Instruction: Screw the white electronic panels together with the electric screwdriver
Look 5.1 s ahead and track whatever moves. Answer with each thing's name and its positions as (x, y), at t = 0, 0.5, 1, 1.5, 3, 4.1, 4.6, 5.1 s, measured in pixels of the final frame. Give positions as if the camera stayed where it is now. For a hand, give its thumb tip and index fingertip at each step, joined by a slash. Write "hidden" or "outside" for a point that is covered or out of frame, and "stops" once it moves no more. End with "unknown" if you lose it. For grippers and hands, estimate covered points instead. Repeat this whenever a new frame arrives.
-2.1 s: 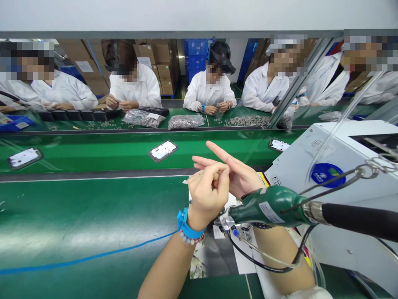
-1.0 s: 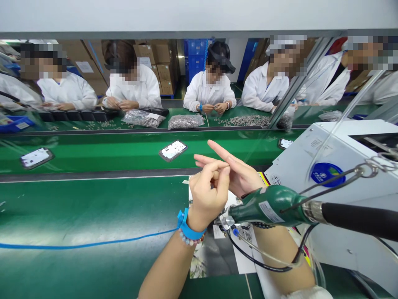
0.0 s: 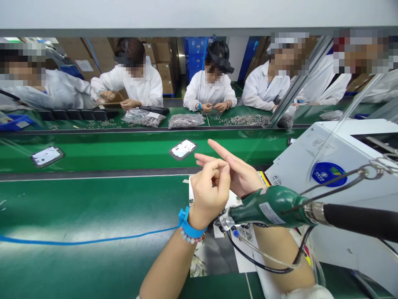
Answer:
green electric screwdriver: (278, 208) (278, 208) (278, 208) hidden (278, 142) (273, 155) (271, 163) (278, 150)
white electronic panel in black frame: (183, 149) (183, 149) (183, 149) (200, 148) (223, 200) stops
left hand: (226, 167)/(228, 169) (224, 167)/(226, 169) (197, 155)/(194, 153) (203, 156)/(190, 144) (221, 211)/(219, 192) (218, 199)/(219, 198) (218, 199)/(218, 200) (219, 203)/(219, 192)
right hand: (222, 155)/(207, 142) (223, 155)/(207, 143) (271, 190)/(238, 154) unknown

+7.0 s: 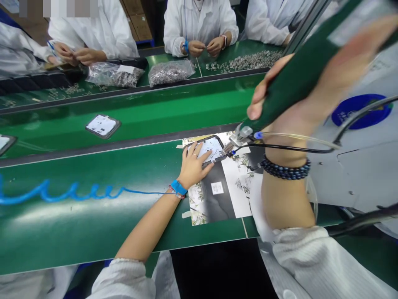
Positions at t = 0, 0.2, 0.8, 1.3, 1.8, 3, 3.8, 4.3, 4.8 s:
green electric screwdriver: (314, 62) (292, 61) (294, 58) (293, 57) (290, 61) (301, 62) hidden hidden (306, 77)
white electronic panel in black frame: (208, 150) (209, 150) (209, 150) (209, 150) (210, 150) (217, 157) stops
left hand: (212, 164)/(211, 153) (213, 164)/(211, 153) (213, 164)/(212, 153) (213, 164)/(212, 152) (213, 164)/(212, 153) (214, 166)/(212, 154) (211, 159)/(214, 157) (201, 151)/(203, 153) (209, 163)/(209, 152)
right hand: outside/(274, 77) (292, 37)/(251, 89) (307, 32)/(254, 90) (307, 35)/(254, 92) (300, 42)/(253, 91) (351, 16)/(261, 82) unknown

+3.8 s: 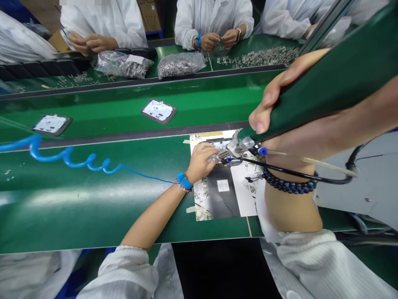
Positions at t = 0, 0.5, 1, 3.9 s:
green electric screwdriver: hidden hidden (342, 69) (331, 73)
left hand: (218, 155)/(221, 154) (209, 146)/(210, 149) (216, 159)/(215, 149) (218, 166)/(217, 145)

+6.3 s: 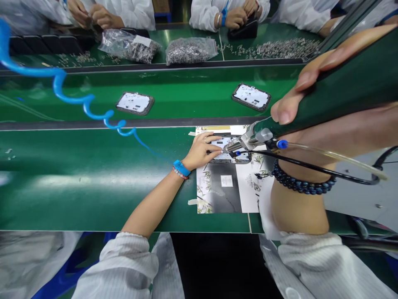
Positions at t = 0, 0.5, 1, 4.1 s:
green electric screwdriver: hidden hidden (336, 65) (344, 68)
left hand: (221, 152)/(222, 152) (221, 152)/(224, 151) (224, 159)/(225, 146) (213, 140)/(214, 141)

